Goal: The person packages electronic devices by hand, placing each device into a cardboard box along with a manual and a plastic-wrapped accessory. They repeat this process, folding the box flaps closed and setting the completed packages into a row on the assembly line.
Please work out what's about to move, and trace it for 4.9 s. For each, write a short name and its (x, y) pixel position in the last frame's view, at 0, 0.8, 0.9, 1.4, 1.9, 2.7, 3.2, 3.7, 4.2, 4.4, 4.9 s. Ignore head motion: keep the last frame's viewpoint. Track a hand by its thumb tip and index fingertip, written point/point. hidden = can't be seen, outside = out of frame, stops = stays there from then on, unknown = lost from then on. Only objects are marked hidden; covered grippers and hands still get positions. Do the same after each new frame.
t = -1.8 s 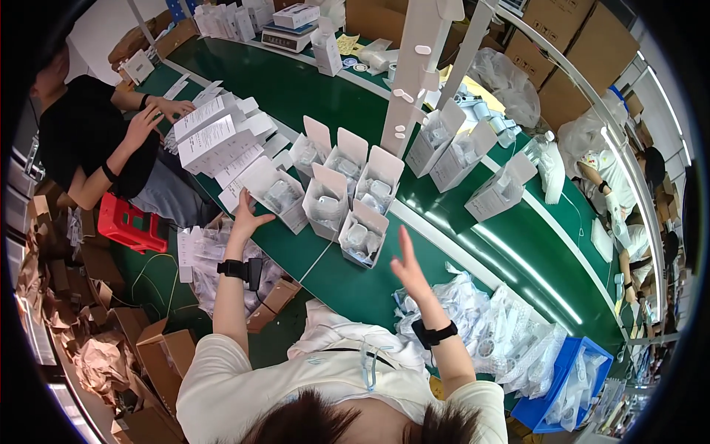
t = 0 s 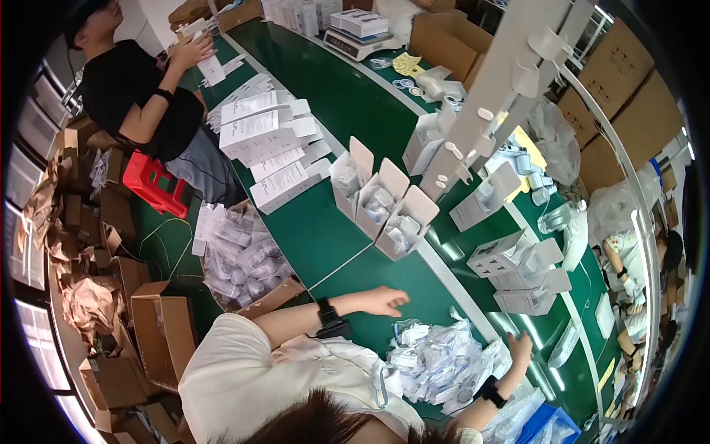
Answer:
second trio of open filled white boxes: (378, 204) (374, 227) (390, 256) (546, 328) (533, 288) (520, 260) stops
stack of empty white boxes: (270, 144) (270, 144) (270, 144) (270, 144) (270, 144) (270, 144) (270, 144) (293, 175) (321, 185) (326, 188) (315, 178)
bubble-wrapped device 1: (564, 344) (564, 344) (564, 344) (564, 344) (564, 344) (448, 320) (409, 301) stops
left hand: (400, 315)/(408, 301) (344, 233)/(339, 216) (351, 261)/(344, 240) (505, 326)/(511, 294) (502, 291)/(501, 259) (382, 318)/(394, 301) (212, 165)/(213, 163) (241, 164)/(244, 161) (265, 155)/(275, 157) (261, 145)/(268, 144) (313, 217)/(325, 179)
right hand: (506, 334)/(524, 327) (394, 274)/(427, 256) (401, 305)/(437, 285) (524, 368)/(548, 353) (545, 330)/(558, 315) (452, 337)/(456, 324) (360, 274)/(378, 252) (346, 220)/(348, 216) (376, 237)/(374, 233) (399, 254)/(395, 245) (364, 256)/(381, 247)

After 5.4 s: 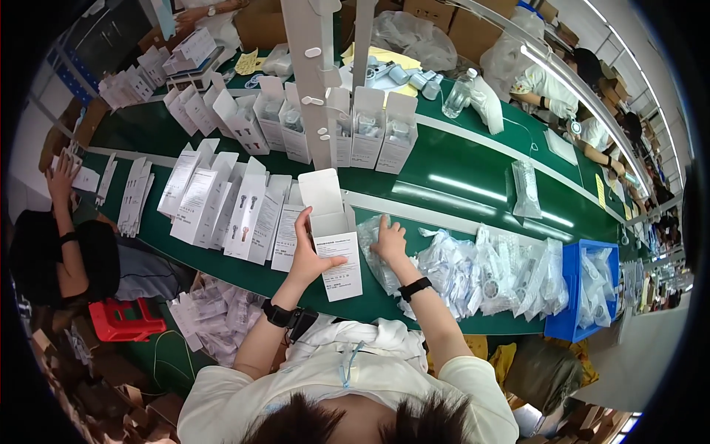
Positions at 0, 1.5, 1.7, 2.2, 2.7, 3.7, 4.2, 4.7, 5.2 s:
white product box 1: (334, 244) (348, 259) (350, 259) (349, 254) (363, 246) (372, 248) (366, 247) (384, 231) (366, 180)
white product box 2: hidden hidden hidden hidden hidden hidden (294, 234) (294, 234) (312, 254)
bubble-wrapped device 1: (379, 253) (345, 263) (347, 265) (345, 260) (359, 255) (365, 254) (362, 252) (379, 235) (362, 184)
bubble-wrapped device 2: (526, 189) (499, 172) (494, 179) (524, 252) (512, 263) hidden hidden hidden hidden
small plastic-wrapped accessory 1: hidden hidden hidden hidden (431, 234) (403, 269) (376, 247) (387, 240) hidden
left hand: (347, 257)/(310, 208) (353, 279)/(328, 257) (358, 282)/(335, 253) (356, 277)/(333, 252) (367, 271)/(350, 243) (359, 241)/(355, 238) (356, 240)/(353, 237) (363, 230)/(360, 216) (316, 284)/(312, 245)
right hand: (374, 246)/(387, 216) (487, 194)/(502, 177) (485, 187)/(496, 172) (518, 269)/(525, 253) (440, 237)/(435, 226) (416, 260)/(402, 255) (386, 264)/(382, 255) (377, 257)/(394, 217) (368, 218)/(392, 183)

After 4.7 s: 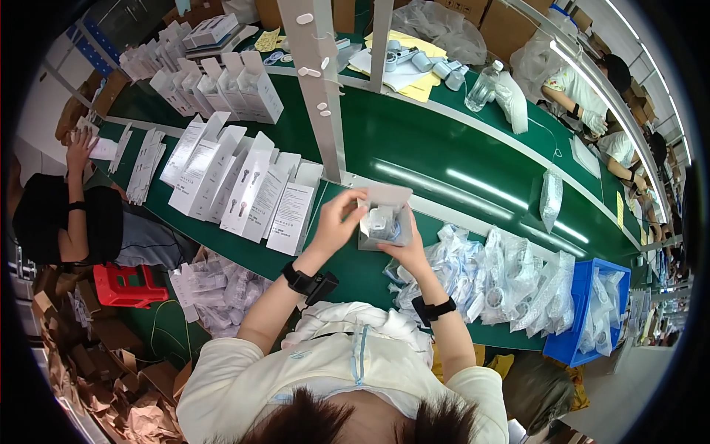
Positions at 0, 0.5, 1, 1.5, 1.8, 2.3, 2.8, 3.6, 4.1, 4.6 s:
white product box 1: (385, 220) (373, 163) stops
white product box 2: (293, 211) (311, 235) (319, 256) (320, 243) (388, 217) (406, 212) (366, 231) (369, 233) (361, 232) (362, 230)
bubble-wrapped device 1: (379, 223) (368, 167) stops
bubble-wrapped device 3: (550, 200) (550, 200) (535, 180) (507, 196) (497, 194) (457, 219) (373, 234) (367, 238) (358, 239) (359, 233)
small plastic-wrapped accessory 2: hidden hidden hidden hidden hidden hidden hidden (392, 248) (367, 252) (361, 234)
left hand: (364, 216)/(362, 201) (312, 267)/(312, 226) (326, 248)/(314, 218) (317, 272)/(312, 232) (386, 256)/(376, 220) (416, 246)/(392, 217) (369, 262)/(348, 228) (363, 231)/(357, 226) (355, 228)/(348, 224) (354, 229)/(349, 224)
right hand: (377, 247)/(400, 207) (372, 204)/(402, 171) (523, 194)/(537, 183) (502, 199)/(516, 179) (509, 184)/(516, 172) (446, 221)/(473, 216) (484, 227)/(490, 212) (397, 256)/(408, 253) (366, 258)/(371, 252) (352, 255)/(357, 247)

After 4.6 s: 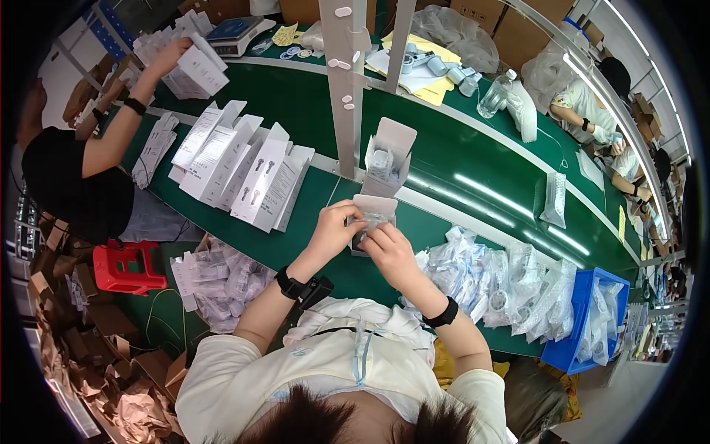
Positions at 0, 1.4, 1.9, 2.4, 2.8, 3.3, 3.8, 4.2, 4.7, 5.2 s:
white product box 2: (373, 225) (317, 144) stops
white product box 3: hidden (362, 243) (411, 224) (415, 219) (419, 216) (390, 228) (382, 232) (386, 231) (355, 215) (331, 186)
bubble-wrapped device 3: (371, 228) (310, 149) stops
bubble-wrapped device 4: (554, 199) (554, 199) (524, 170) (493, 185) (490, 209) (398, 236) (382, 236) (383, 237) (353, 219) (329, 190)
small plastic-wrapped accessory 3: hidden hidden hidden hidden hidden hidden (463, 222) (383, 243) (363, 230) (343, 197)
left hand: (364, 225)/(359, 219) (336, 293)/(343, 232) (398, 262)/(405, 226) (406, 253)/(404, 218) (414, 250)/(403, 220) (387, 257)/(370, 225) (377, 240)/(369, 235) (377, 231)/(370, 224) (347, 216)/(339, 211) (226, 171)/(208, 136)
right hand: (362, 250)/(367, 242) (365, 283)/(369, 248) (521, 180)/(534, 175) (493, 181)/(509, 172) (497, 218)/(523, 217) (431, 247)/(440, 233) (459, 234)/(468, 222) (391, 263)/(386, 248) (371, 257)/(392, 221) (360, 231)/(366, 213)

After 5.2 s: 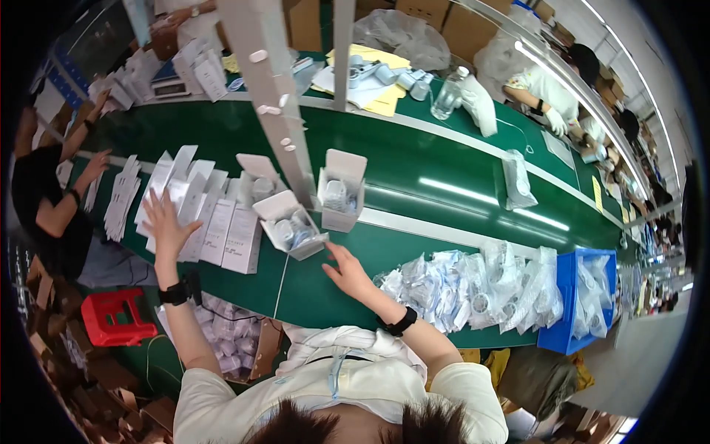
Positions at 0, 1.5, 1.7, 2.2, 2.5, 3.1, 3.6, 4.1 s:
white product box 4: hidden (378, 251) (410, 250) (381, 263) (378, 253) (352, 277) (356, 274) (356, 269)
bubble-wrapped device 5: (517, 180) (473, 211) (430, 274) (458, 268) (422, 258) (357, 284) (358, 279) (354, 273)
small plastic-wrapped accessory 4: hidden hidden hidden hidden hidden (450, 256) (454, 251) (360, 281)
left hand: (189, 222)/(165, 189) (374, 296)/(346, 243) (393, 291)/(367, 243) (382, 289)/(373, 246) (388, 286)/(364, 259) (354, 301)/(334, 274) (349, 281)/(341, 276) (346, 269)/(339, 266)
right hand: (329, 262)/(332, 244) (470, 206)/(490, 178) (436, 260)/(447, 233) (462, 261)/(474, 237) (422, 252)/(464, 240) (445, 252)/(448, 242) (454, 253)/(460, 247) (363, 304)/(360, 291)

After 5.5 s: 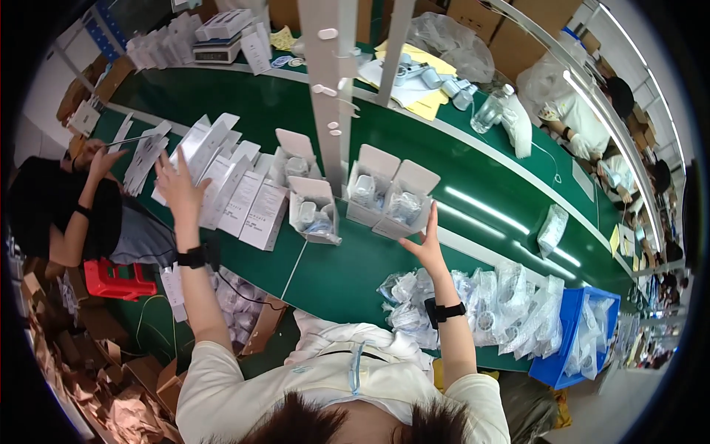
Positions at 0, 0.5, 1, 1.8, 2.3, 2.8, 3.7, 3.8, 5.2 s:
white product box 5: (197, 155) (363, 237) (463, 264) (436, 255) (419, 258) (387, 263) (373, 263) (374, 263) (353, 234)
bubble-wrapped device 6: (551, 230) (551, 230) (551, 230) (505, 228) (472, 256) (392, 280) (379, 280) (379, 280) (352, 245)
small plastic-wrapped accessory 5: hidden hidden hidden hidden hidden hidden (449, 263) (451, 264) (361, 251)
left hand: (200, 179)/(184, 153) (297, 306)/(283, 282) (448, 306)/(452, 235) (419, 288)/(429, 252) (414, 287)/(408, 258) (379, 291)/(370, 252) (369, 262)/(358, 260) (370, 260)/(358, 259) (253, 212)/(240, 194)
right hand: (404, 238)/(428, 205) (396, 309)/(411, 252) (478, 265)/(472, 249) (515, 231)/(517, 211) (459, 258)/(505, 250) (444, 287)/(453, 270) (458, 254)/(456, 251) (458, 255)/(456, 251) (353, 269)/(371, 227)

